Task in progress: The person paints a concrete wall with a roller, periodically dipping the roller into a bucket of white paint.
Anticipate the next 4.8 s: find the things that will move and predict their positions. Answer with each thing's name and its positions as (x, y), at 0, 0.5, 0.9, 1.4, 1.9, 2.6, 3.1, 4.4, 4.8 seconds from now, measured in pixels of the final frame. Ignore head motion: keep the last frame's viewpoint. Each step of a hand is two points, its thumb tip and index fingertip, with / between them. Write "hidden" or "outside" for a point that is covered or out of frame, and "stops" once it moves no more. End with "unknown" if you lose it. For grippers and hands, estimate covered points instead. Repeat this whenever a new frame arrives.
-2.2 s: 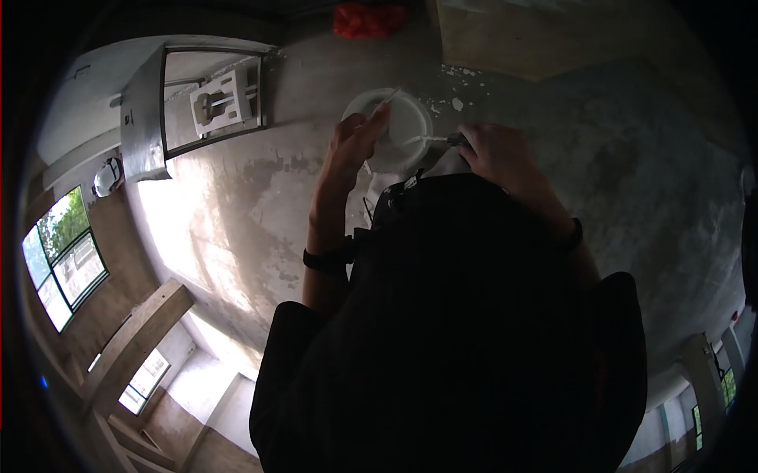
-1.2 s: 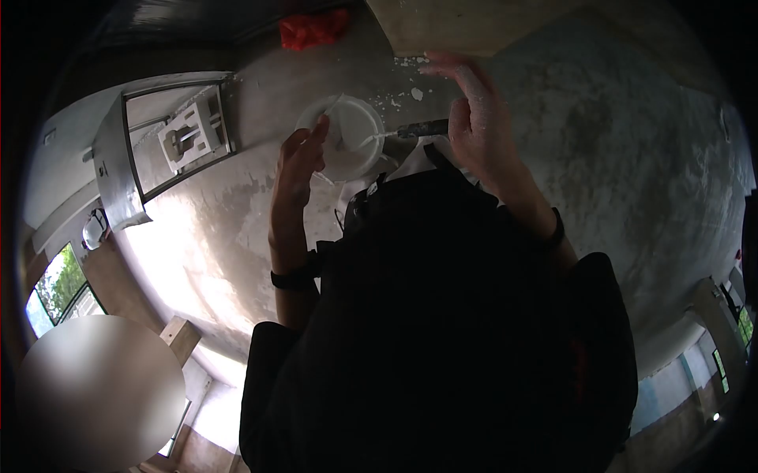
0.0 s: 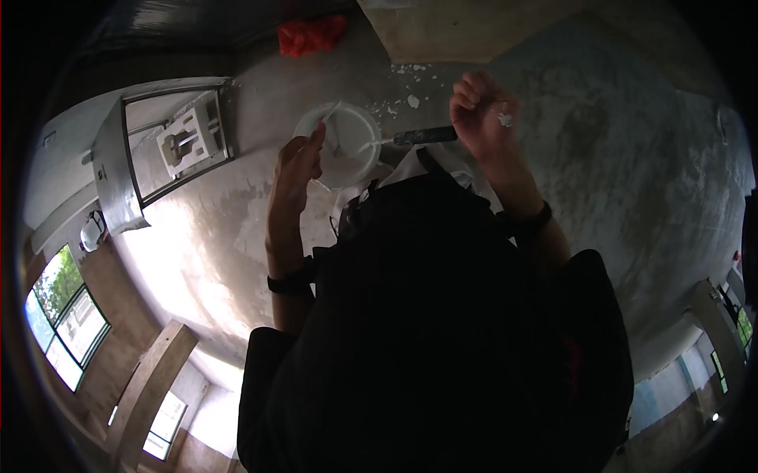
white paint bucket: (340, 143) (335, 147) (330, 149) (332, 149) (330, 145) (324, 136) (303, 149) (233, 151) (230, 153)
small paint roller with black handle: (383, 142) (383, 142) (372, 147) (374, 148) (392, 137) (440, 70) (409, 43) outside (412, 52)
left hand: (320, 127)/(320, 149) (316, 129)/(315, 151) (316, 131)/(316, 159) (314, 131)/(314, 157) (302, 121)/(309, 143) (290, 116)/(296, 137) (272, 131)/(273, 154) (224, 130)/(228, 149) (221, 137)/(226, 158)
right hand: (485, 86)/(490, 85) (463, 102)/(473, 100) (392, 145)/(403, 131) (397, 157)/(411, 145) (432, 150)/(450, 143) (466, 98)/(480, 102) (419, 74)/(432, 82) (433, 34)/(439, 49) (420, 73)/(429, 92)

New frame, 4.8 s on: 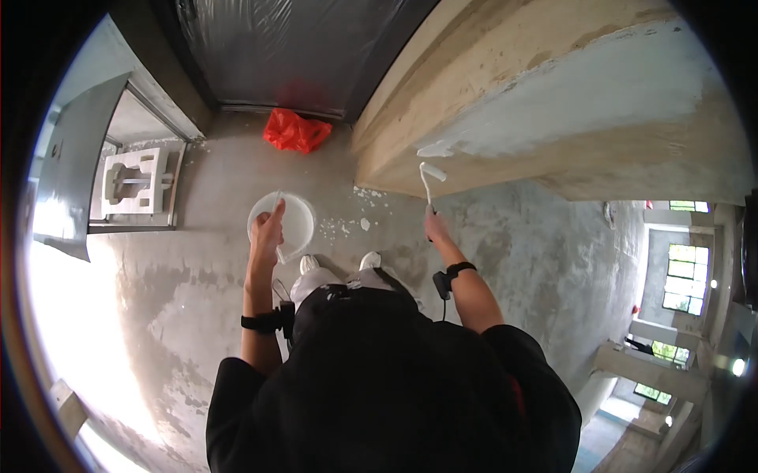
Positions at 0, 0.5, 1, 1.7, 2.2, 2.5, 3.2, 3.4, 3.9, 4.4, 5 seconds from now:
white paint bucket: (285, 225) (281, 237) (301, 229) (320, 227) (333, 231) (329, 231) (308, 234) (290, 242) (271, 271) (255, 297) (254, 309)
small paint roller with black handle: (428, 192) (413, 180) (453, 173) (438, 176) (412, 179) (444, 176) (499, 165) (479, 156) (468, 140) (433, 136) (426, 180)
left hand: (282, 204)/(277, 227) (270, 213)/(264, 238) (291, 207)/(286, 228) (307, 204)/(304, 224) (318, 208)/(311, 228) (316, 210)/(311, 229) (291, 213)/(288, 231) (274, 224)/(272, 241) (244, 254)/(251, 271) (221, 303)/(232, 317) (229, 307)/(236, 323)
right hand: (429, 208)/(427, 223) (413, 197)/(413, 210) (453, 200)/(449, 212) (440, 200)/(441, 206) (410, 198)/(412, 201) (445, 202)/(444, 212) (492, 202)/(492, 205) (476, 194)/(474, 196) (471, 174)/(465, 173) (431, 175)/(424, 180) (426, 205)/(416, 214)

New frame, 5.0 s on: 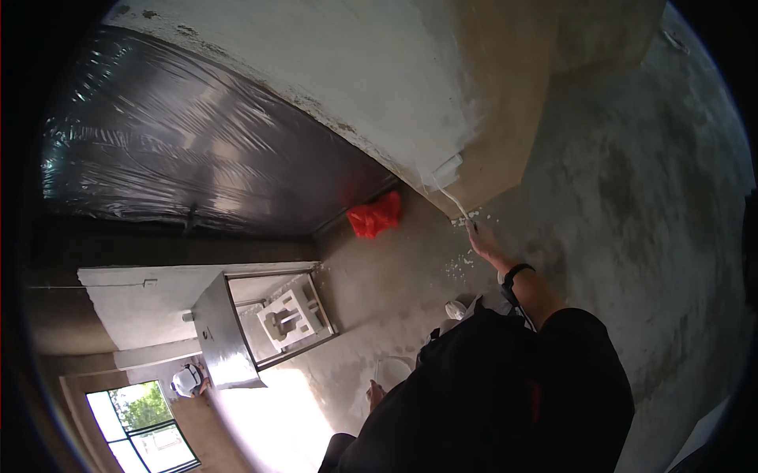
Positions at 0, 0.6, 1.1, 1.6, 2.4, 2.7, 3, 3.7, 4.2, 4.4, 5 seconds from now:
white paint bucket: (392, 375) (394, 379) (399, 376) (396, 366) (395, 369) (398, 372) (395, 369) (395, 360) stops
small paint roller with black handle: (454, 200) (447, 211) (457, 183) (462, 161) (470, 192) (471, 187) (473, 172) (445, 134) (369, 85) (377, 99) (452, 187)
left hand: (370, 380)/(380, 390) (372, 385)/(381, 394) (378, 382)/(386, 392) (375, 368)/(383, 379) (375, 371)/(382, 383) (376, 378)/(384, 388) (374, 374)/(382, 385) (372, 363)/(380, 373) stops
right hand: (468, 222)/(472, 233) (454, 224)/(457, 237) (474, 201)/(479, 222) (480, 192)/(490, 212) (479, 216)/(481, 210) (487, 218)/(486, 206) (494, 214)/(490, 199) (474, 170)/(480, 184) (409, 129)/(427, 151) (417, 140)/(430, 162) (470, 209)/(476, 227)

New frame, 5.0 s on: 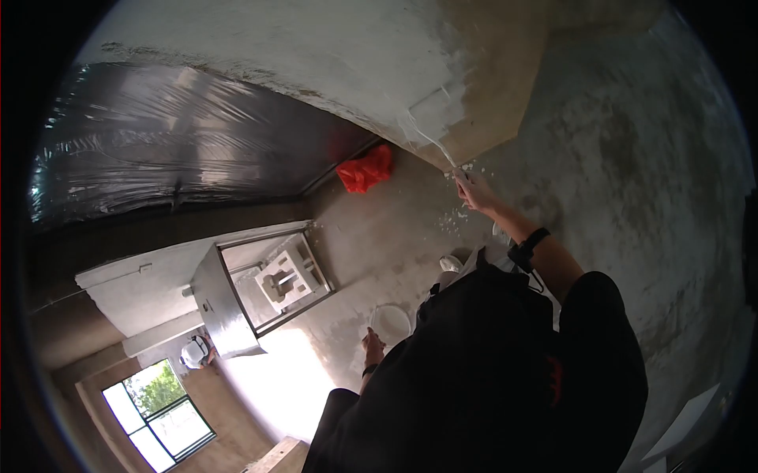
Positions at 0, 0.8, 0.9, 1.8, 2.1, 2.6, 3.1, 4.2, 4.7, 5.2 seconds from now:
white paint bucket: (390, 324) (380, 319) (378, 319) (374, 318) (374, 326) (388, 340) (389, 335) (364, 314) (365, 318) (377, 322)
small paint roller with black handle: (437, 144) (393, 141) (387, 137) (382, 131) (417, 156) (429, 165) (386, 132) (310, 97) (377, 134) (219, 76)
left hand: (367, 325)/(375, 335) (357, 318)/(367, 327) (356, 318)/(366, 326) (353, 318)/(365, 327) (353, 327)/(365, 337) (365, 344)/(376, 353) (369, 337)/(379, 347) (351, 313)/(359, 322) (349, 313)/(360, 322) (365, 315)/(373, 325)
right hand: (457, 168)/(464, 188) (423, 177)/(429, 192) (414, 171)/(422, 188) (409, 164)/(416, 186) (436, 182)/(441, 200) (442, 185)/(445, 203) (417, 170)/(425, 190) (342, 135)/(354, 158) (397, 166)/(403, 185) (259, 112)/(288, 136)

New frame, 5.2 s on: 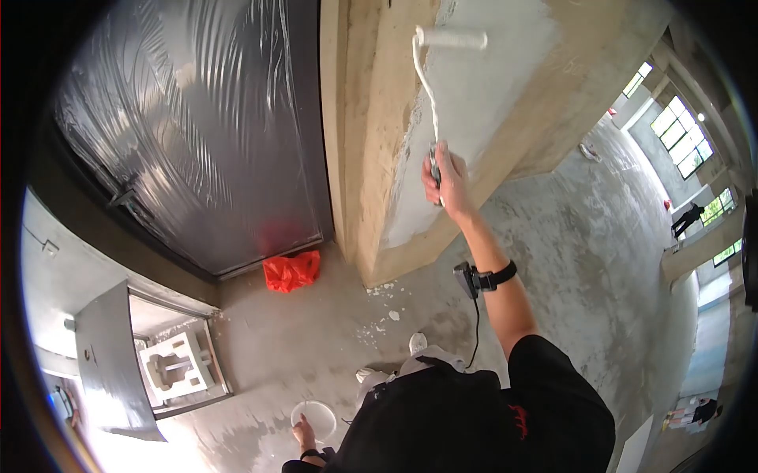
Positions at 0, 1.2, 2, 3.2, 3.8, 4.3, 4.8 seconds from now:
white paint bucket: (314, 421) (315, 416) (312, 417) (308, 415) (280, 378) (311, 355) (334, 346)
small paint roller with black handle: (431, 99) (450, 38) (431, 110) (416, 184) (400, 246) (396, 263) (409, 245)
left hand: (300, 413)/(308, 424) (289, 405)/(294, 418) (301, 408)/(310, 422) (299, 416)/(291, 409) (252, 376)/(265, 390) (270, 349)/(285, 364) (298, 347)/(315, 362)
right hand: (444, 142)/(433, 171) (468, 85)/(450, 118) (444, 151)/(431, 181) (421, 201)/(413, 223) (413, 267)/(414, 285) (403, 270)/(408, 283) (424, 252)/(431, 269)

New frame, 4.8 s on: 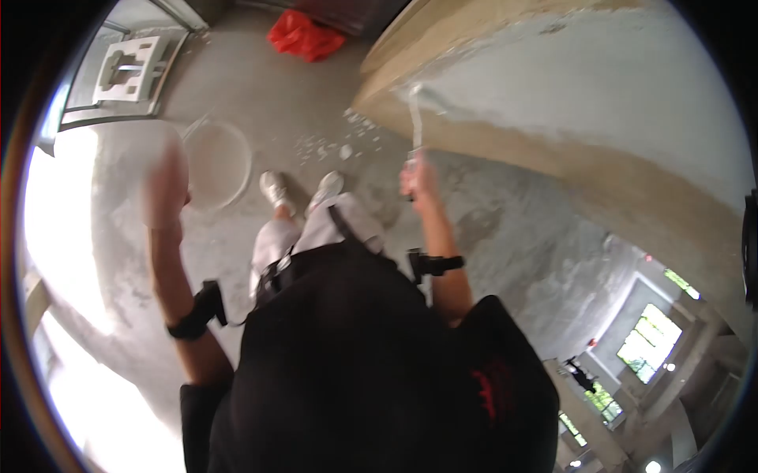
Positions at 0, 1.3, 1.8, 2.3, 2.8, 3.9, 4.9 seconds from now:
white paint bucket: (213, 163) (210, 180) (218, 193) (218, 196) (218, 208) (186, 229) (180, 219)
small paint roller with black handle: (417, 123) (388, 100) (390, 98) (407, 93) (398, 102) (378, 112) (349, 100)
left hand: (171, 139)/(179, 169) (175, 155)/(187, 189) (182, 167)/(193, 198) (187, 172)/(198, 201) (187, 183)/(199, 212) (152, 207)/(173, 226) (141, 211)/(162, 225)
right hand: (422, 146)/(408, 167) (374, 131)/(360, 150) (388, 128)/(368, 150) (392, 123)/(370, 144) (389, 127)/(370, 145) (383, 126)/(371, 145) (354, 105)/(345, 117)

